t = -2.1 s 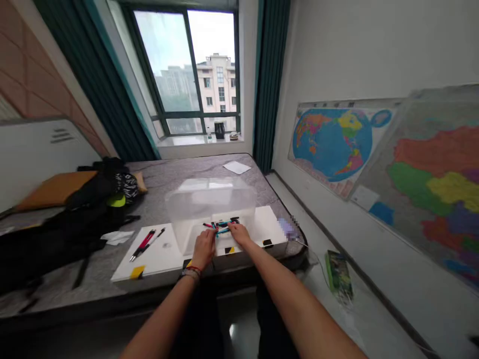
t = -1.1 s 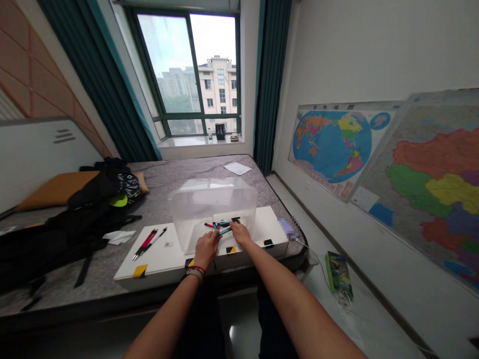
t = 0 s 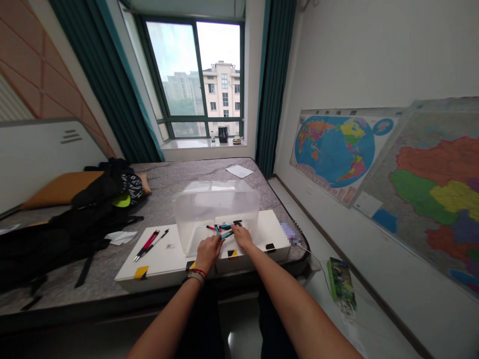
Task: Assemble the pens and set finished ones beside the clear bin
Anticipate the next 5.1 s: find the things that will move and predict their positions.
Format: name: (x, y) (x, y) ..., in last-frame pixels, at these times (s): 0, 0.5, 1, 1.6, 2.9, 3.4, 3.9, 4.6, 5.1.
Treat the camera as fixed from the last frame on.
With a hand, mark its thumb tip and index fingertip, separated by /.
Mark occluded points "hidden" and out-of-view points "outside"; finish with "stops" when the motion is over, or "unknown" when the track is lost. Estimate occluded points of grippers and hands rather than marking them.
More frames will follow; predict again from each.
teal pen barrel: (226, 234) (225, 234) (219, 232) (218, 233) (217, 232) (210, 234) stops
left hand: (223, 240)/(221, 239) (223, 240)/(221, 238) (216, 236)/(216, 237) (217, 237)/(215, 234) (209, 241)/(215, 233) (216, 239)/(217, 225) (217, 237)/(218, 232) stops
right hand: (232, 224)/(231, 234) (231, 224)/(231, 234) (231, 227)/(232, 234) (231, 234)/(230, 232) (228, 231)/(232, 237) (229, 227)/(230, 238) (226, 228)/(231, 238) stops

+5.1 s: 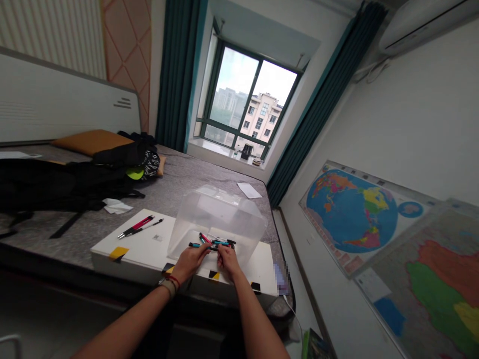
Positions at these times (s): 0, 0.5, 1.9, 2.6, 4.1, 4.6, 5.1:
right hand: (219, 244)/(219, 257) (219, 246)/(217, 256) (224, 244)/(224, 253) (217, 247)/(215, 257) (220, 247)/(220, 250) stops

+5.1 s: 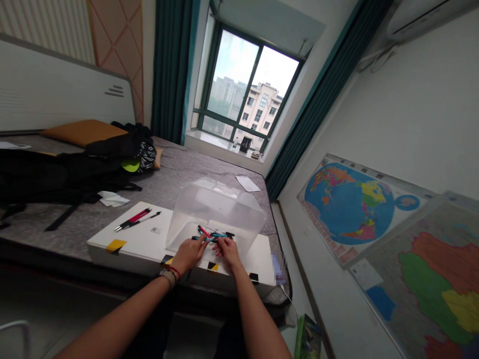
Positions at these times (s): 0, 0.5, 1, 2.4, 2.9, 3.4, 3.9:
teal pen barrel: (200, 239) (200, 239) (197, 238) (190, 235) (189, 234) (194, 238) (190, 235)
right hand: (219, 238)/(217, 242) (216, 241)/(217, 243) (216, 242)/(218, 242) (224, 236)/(222, 237) (224, 238)/(228, 230) (217, 241)/(217, 241) (220, 240)/(223, 234)

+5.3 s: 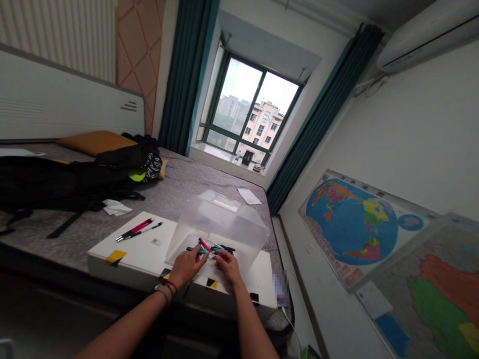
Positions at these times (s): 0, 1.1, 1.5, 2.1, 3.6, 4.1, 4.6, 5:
left hand: (207, 253)/(202, 253) (201, 253)/(201, 250) (202, 254)/(202, 251) (203, 255)/(201, 250) (200, 253)/(200, 249) (198, 251)/(198, 246) (200, 254)/(200, 248) (202, 250)/(200, 249)

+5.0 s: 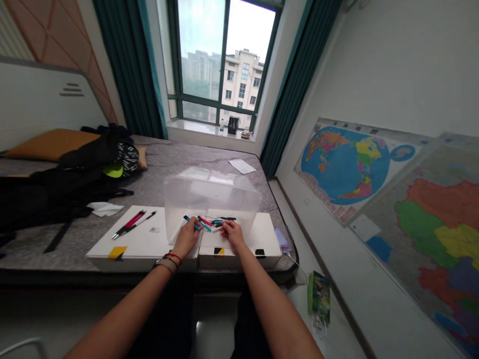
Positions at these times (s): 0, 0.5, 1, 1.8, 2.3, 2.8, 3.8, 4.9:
teal pen barrel: (192, 222) (201, 217) (205, 215) (201, 230) (207, 227) (212, 233) (207, 226) (207, 227)
left hand: (201, 226)/(200, 225) (203, 227)/(206, 227) (204, 224)/(209, 224) (212, 234)/(211, 230) (204, 240)/(212, 240) (209, 241)/(217, 239) (210, 230)/(205, 235) (161, 223)/(161, 231)

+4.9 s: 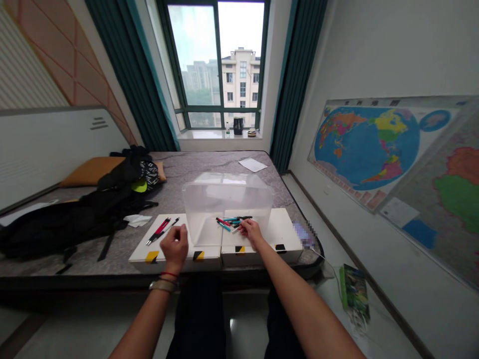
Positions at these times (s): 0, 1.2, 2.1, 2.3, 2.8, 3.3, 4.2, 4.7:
slim pen part with black grip: (171, 226) (173, 223) (235, 226) stops
left hand: (184, 228)/(185, 235) (175, 226)/(177, 219) (234, 230)/(234, 228) (233, 231)/(232, 230) (230, 231)/(232, 229) (232, 231)/(232, 226) (231, 230)/(231, 229) (228, 228)/(228, 224)

